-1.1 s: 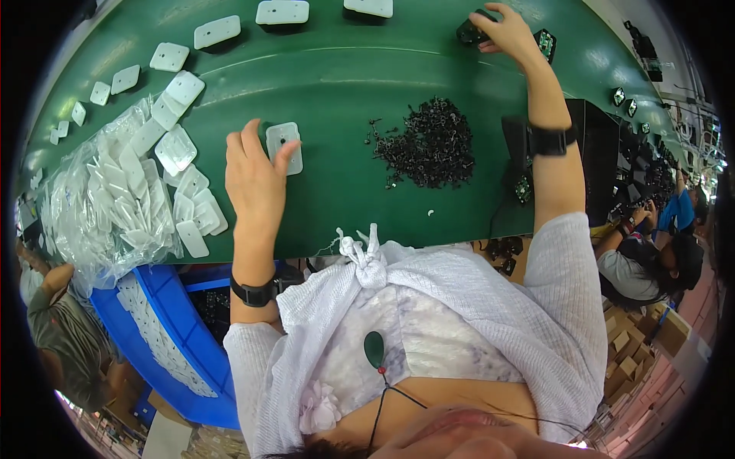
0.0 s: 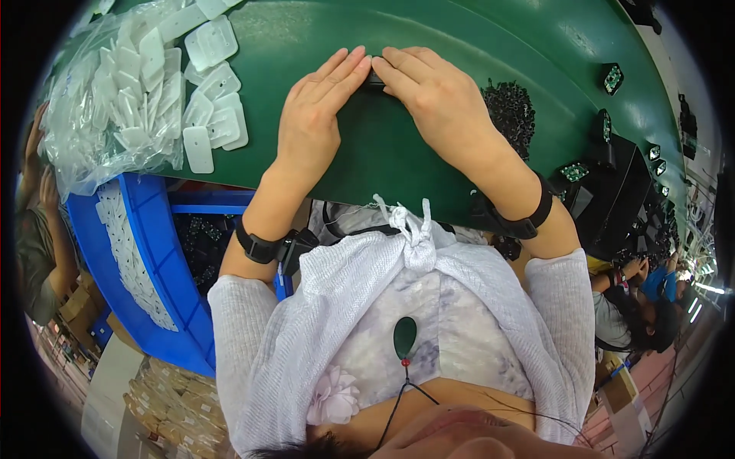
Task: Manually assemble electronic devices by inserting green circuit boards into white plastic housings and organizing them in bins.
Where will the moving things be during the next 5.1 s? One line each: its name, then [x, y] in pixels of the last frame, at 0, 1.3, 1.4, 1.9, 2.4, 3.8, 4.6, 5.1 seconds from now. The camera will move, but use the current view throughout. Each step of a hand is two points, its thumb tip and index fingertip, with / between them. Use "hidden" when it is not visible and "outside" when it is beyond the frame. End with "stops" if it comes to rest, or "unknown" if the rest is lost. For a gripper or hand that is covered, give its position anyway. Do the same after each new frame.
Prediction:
white plastic cover: hidden [529, 18] [536, 18] [529, 2] stops
black housing with green circuit board: [374, 78] [531, 4] [543, 9] [514, 4] stops
white plastic cover: [211, 42] [211, 42] [218, 38] [206, 57] [365, 79] [417, 84] [417, 100] [344, 69]
black housing with green circuit board: [611, 78] [611, 78] [611, 78] [611, 78] [611, 78] [611, 78] [611, 78] [598, 63]
small black plastic button: hidden hidden hidden hidden hidden [408, 93] [365, 71] [340, 61]
left hand: [336, 92]/[368, 60] [221, 36]/[188, 40] [222, 29]/[189, 29] [208, 45]/[198, 32] [349, 72]/[349, 57] [408, 102]/[403, 93] [399, 105]/[400, 103] [328, 37]/[332, 35]
right hand: [396, 87]/[380, 62] [534, 11]/outside [540, 11]/[535, 1] [529, 17]/[532, 8] [457, 76]/[462, 69] [415, 99]/[424, 97] [419, 110]/[432, 95] [596, 32]/[619, 40]

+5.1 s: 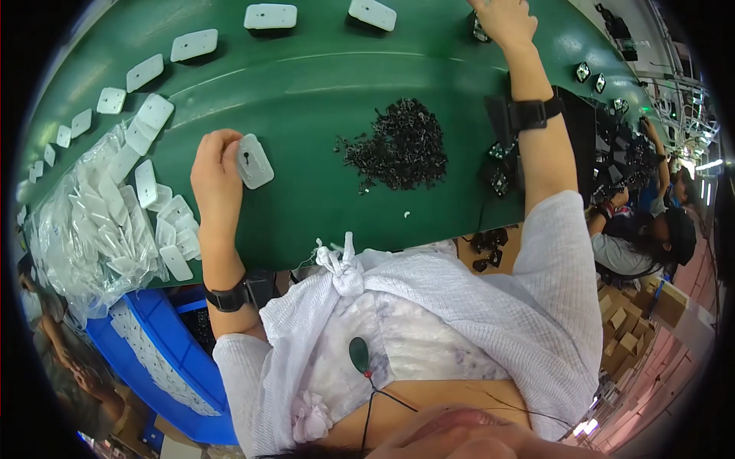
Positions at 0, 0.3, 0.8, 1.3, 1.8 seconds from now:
white plastic cover: [254, 161] [253, 164] [279, 153] hidden hidden
black housing with green circuit board: [480, 26] [464, 29] [357, 98] [263, 168] [268, 155]
small black plastic button: [247, 156] [251, 157] [285, 149] hidden hidden
left hand: [231, 139]/[234, 136] [247, 155]/[231, 139] [265, 172]/[255, 136] [250, 180]/[262, 147] [273, 162]/[254, 133]
right hand: outside [459, 30]/[469, 16] [372, 107]/[369, 74] [292, 159]/[271, 145] [277, 125]/[267, 110]

